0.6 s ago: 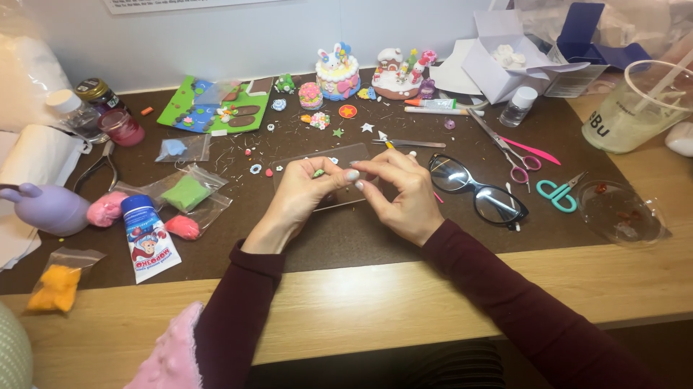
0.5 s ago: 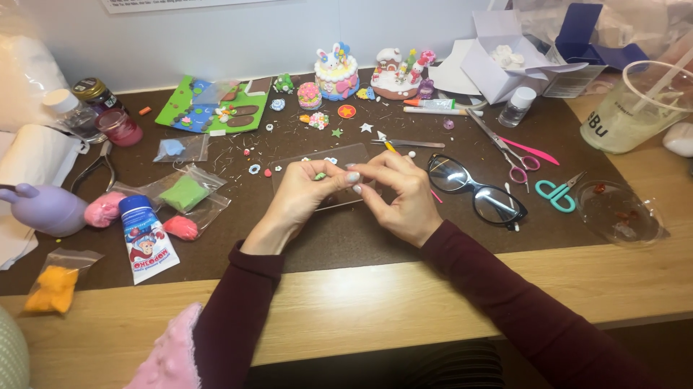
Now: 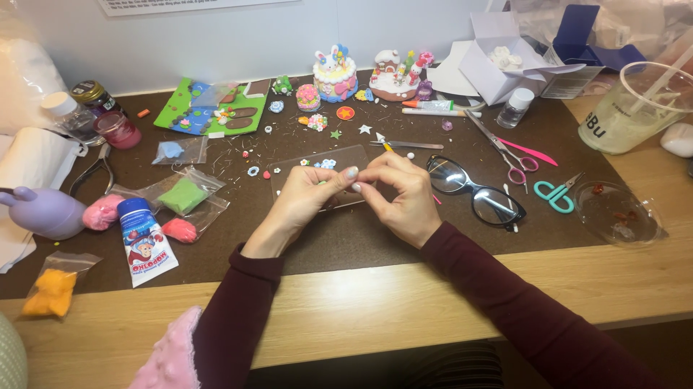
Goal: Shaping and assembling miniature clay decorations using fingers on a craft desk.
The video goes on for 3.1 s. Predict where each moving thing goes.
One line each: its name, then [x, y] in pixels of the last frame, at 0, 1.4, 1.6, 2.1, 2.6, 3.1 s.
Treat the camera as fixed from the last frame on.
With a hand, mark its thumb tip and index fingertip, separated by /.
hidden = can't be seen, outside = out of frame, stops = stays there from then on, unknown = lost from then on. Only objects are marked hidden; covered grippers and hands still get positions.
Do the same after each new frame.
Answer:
tiny clay piece: [356, 178] [357, 176] [356, 177] [358, 179] [359, 176] [343, 154]
left hand: [356, 167]/[357, 186] [352, 178]/[358, 174] [350, 179]/[357, 175] [351, 180]/[357, 177] [348, 174]/[353, 171] [319, 179]/[342, 158]
right hand: [359, 183]/[353, 178] [365, 178]/[357, 172] [364, 178]/[358, 172] [365, 180]/[359, 177] [368, 178]/[363, 175] [368, 185]/[367, 186]

